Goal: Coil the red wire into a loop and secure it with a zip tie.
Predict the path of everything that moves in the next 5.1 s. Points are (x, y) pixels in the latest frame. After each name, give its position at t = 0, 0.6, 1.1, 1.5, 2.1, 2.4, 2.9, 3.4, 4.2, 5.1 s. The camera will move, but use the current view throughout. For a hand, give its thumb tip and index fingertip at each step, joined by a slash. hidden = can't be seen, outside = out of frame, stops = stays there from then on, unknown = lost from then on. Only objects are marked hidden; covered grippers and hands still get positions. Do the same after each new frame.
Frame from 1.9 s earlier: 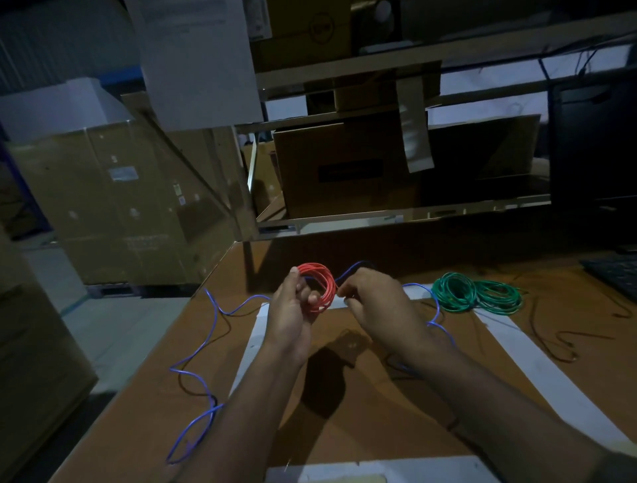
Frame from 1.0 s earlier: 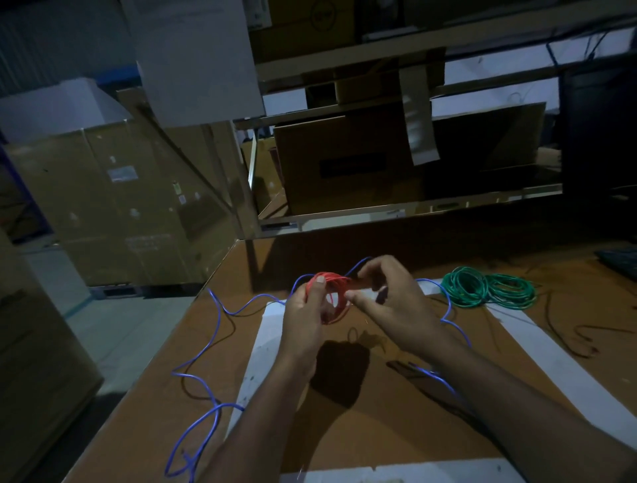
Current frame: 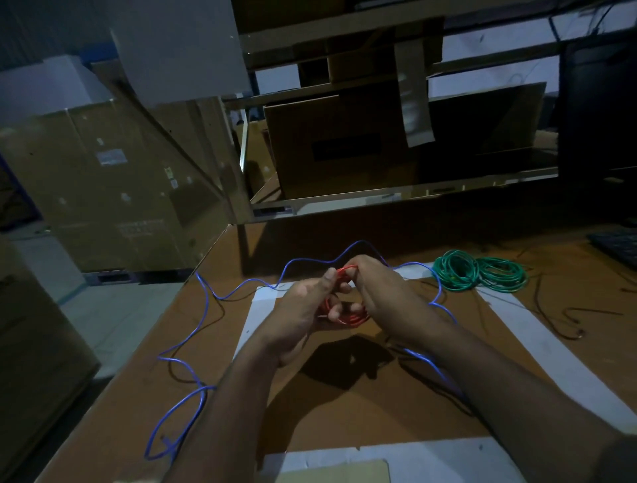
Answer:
left hand: (338, 267)/(351, 287) (332, 265)/(347, 274) (338, 272)/(349, 281) (343, 275)/(356, 282) (336, 271)/(345, 275) (331, 265)/(342, 270) (332, 264)/(345, 271) (336, 265)/(346, 271) (339, 263)/(354, 278) (333, 262)/(346, 272)
right hand: (350, 274)/(344, 275) (351, 270)/(347, 256) (361, 271)/(359, 266) (363, 271)/(357, 260) (345, 284)/(343, 268) (335, 282)/(337, 268) (347, 278)/(350, 254) (344, 276)/(348, 263) (358, 281)/(341, 259) (350, 255)/(334, 254)

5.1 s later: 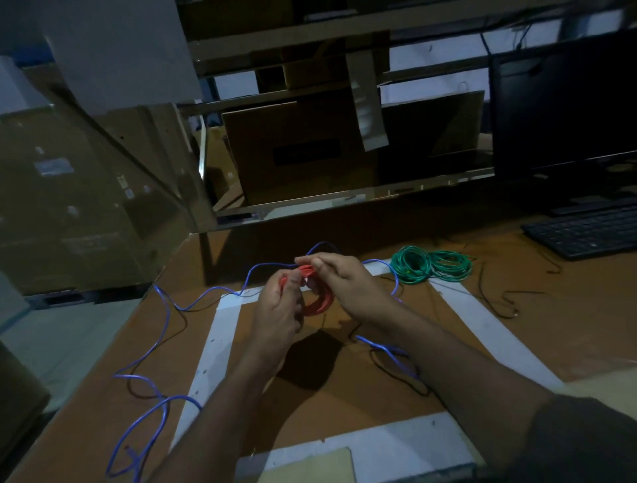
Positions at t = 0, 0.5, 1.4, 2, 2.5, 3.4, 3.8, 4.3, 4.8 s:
red wire coil: (314, 291) (363, 304) (466, 299) (430, 281) (405, 285) (364, 264) (366, 291) (342, 305) (301, 283)
black zip tie: (485, 297) (485, 297) (502, 304) (509, 284) (456, 248) (373, 247) (373, 257) (390, 236) (329, 321)
left hand: (296, 266)/(310, 274) (362, 268)/(363, 290) (448, 264)/(463, 278) (411, 252)/(424, 264) (381, 253)/(396, 265) (340, 243)/(356, 234) (352, 257)/(362, 271) (326, 268)/(337, 291) (275, 255)/(288, 279)
right hand: (313, 257)/(298, 257) (359, 248)/(356, 254) (496, 313)/(531, 326) (523, 291)/(540, 313) (463, 244)/(462, 237) (369, 264)/(368, 238) (376, 277)/(365, 257) (395, 264)/(392, 242) (383, 339)/(378, 330)

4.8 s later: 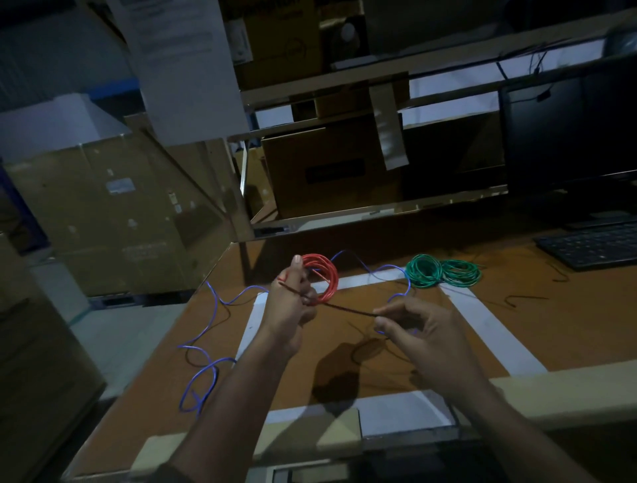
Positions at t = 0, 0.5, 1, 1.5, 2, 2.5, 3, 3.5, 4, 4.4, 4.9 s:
red wire coil: (317, 277) (314, 273) (341, 285) (346, 293) (334, 294) (338, 294) (339, 289) (344, 287) (356, 297) (357, 298) (360, 303)
black zip tie: (338, 307) (353, 297) (345, 283) (338, 276) (348, 294) (355, 280) (356, 288) (346, 293) (358, 276) (359, 276) (362, 280)
left hand: (298, 255)/(308, 273) (294, 250)/(302, 270) (307, 254)/(329, 289) (333, 260)/(345, 263) (318, 267)/(324, 263) (319, 265)/(331, 268) (320, 262)/(331, 259) (321, 260)/(331, 262) (342, 272)/(357, 274) (342, 273)/(358, 276) (351, 276)/(359, 277)
right hand: (379, 320)/(375, 312) (386, 314)/(382, 311) (358, 293)/(362, 300) (360, 301)/(364, 308) (366, 304)/(363, 294) (375, 252)/(387, 237) (363, 250)/(370, 243) (353, 256)/(367, 243) (351, 253)/(348, 252) (357, 255)/(355, 258) (361, 255)/(352, 260)

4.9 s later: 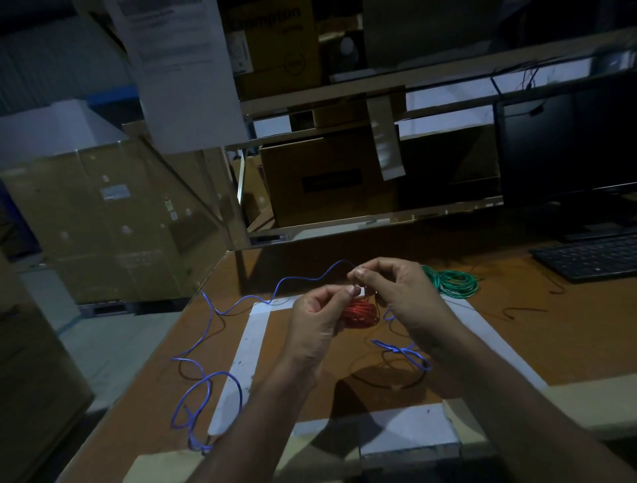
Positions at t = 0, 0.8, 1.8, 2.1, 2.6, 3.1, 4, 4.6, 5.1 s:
red wire coil: (359, 314) (316, 292) (330, 299) (348, 306) (352, 295) (359, 294) (342, 290) stops
black zip tie: (362, 291) (344, 312) (343, 297) (362, 286) (360, 277) (361, 278) (358, 284) stops
left hand: (351, 286)/(358, 287) (299, 269)/(308, 272) (318, 276)/(325, 274) (338, 281)/(345, 279) (348, 274)/(353, 270) (350, 274)/(358, 275) (342, 273)/(346, 272) (343, 275)/(346, 273) (347, 278)/(350, 276)
right hand: (361, 265)/(352, 271) (359, 315)/(365, 325) (356, 297)/(351, 290) (362, 259)/(367, 254) (351, 255)/(355, 247) (354, 262)/(355, 256) (364, 259)/(361, 254) (363, 262)/(358, 253) (357, 265)/(353, 261)

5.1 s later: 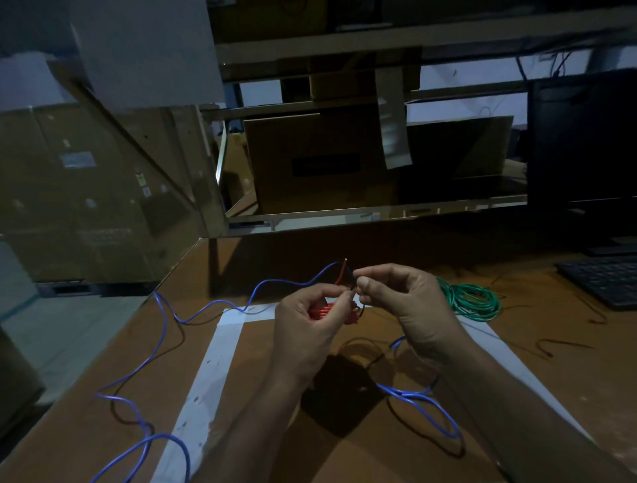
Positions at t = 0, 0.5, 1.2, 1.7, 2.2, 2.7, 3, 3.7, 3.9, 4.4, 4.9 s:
red wire coil: (335, 312) (336, 311) (325, 307) (326, 304) (325, 302) (326, 301) (329, 304) (335, 309) (330, 307) (321, 311) (295, 302)
black zip tie: (361, 307) (363, 305) (362, 301) (356, 302) (356, 298) (359, 309) (356, 313) (361, 304) (370, 264) (370, 299) (326, 297)
left hand: (347, 293)/(352, 291) (351, 293)/(355, 287) (340, 288)/(344, 280) (343, 288)/(345, 281) (343, 287)/(347, 280) (343, 286)/(345, 278) (341, 286)/(346, 280) (342, 288)/(347, 285) (332, 283)/(337, 283) (317, 270)/(321, 282) (268, 255)/(280, 274)
right hand: (363, 278)/(358, 271) (362, 281)/(358, 279) (364, 276)/(358, 270) (363, 279)/(358, 273) (365, 278)/(359, 270) (355, 288)/(356, 284) (357, 282)/(356, 279) (368, 270)/(363, 268) (412, 245)/(398, 245) (414, 246)/(405, 246) (340, 291)/(351, 254)

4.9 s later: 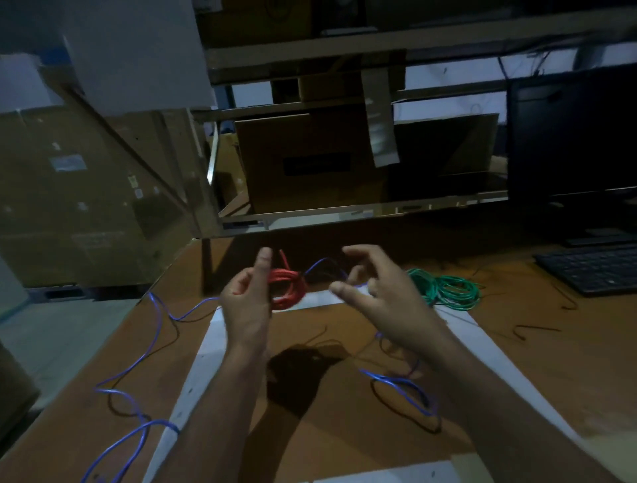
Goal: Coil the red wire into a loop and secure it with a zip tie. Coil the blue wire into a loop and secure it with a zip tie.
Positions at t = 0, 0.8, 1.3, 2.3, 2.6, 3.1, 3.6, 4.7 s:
red wire coil: (286, 289) (592, 333) (520, 361) (598, 436) stops
black zip tie: (320, 290) (478, 339) (498, 367) hidden hidden hidden hidden hidden
blue wire: (315, 264) (315, 264) (315, 264) (315, 264) (319, 278) (324, 291) (318, 289) (312, 338)
left hand: (265, 250)/(277, 268) (412, 267)/(391, 235) (397, 290)/(399, 283) (325, 307)/(330, 303) (307, 322)/(313, 314) (326, 318)/(342, 336) (317, 318)/(309, 325) (269, 255)/(305, 258)
right hand: (333, 283)/(344, 248) (463, 266)/(467, 253) (489, 316)/(503, 319) (441, 300)/(430, 293) (381, 373)/(383, 362) (372, 303)/(371, 305) (374, 294)/(336, 288) (323, 357)/(308, 392)

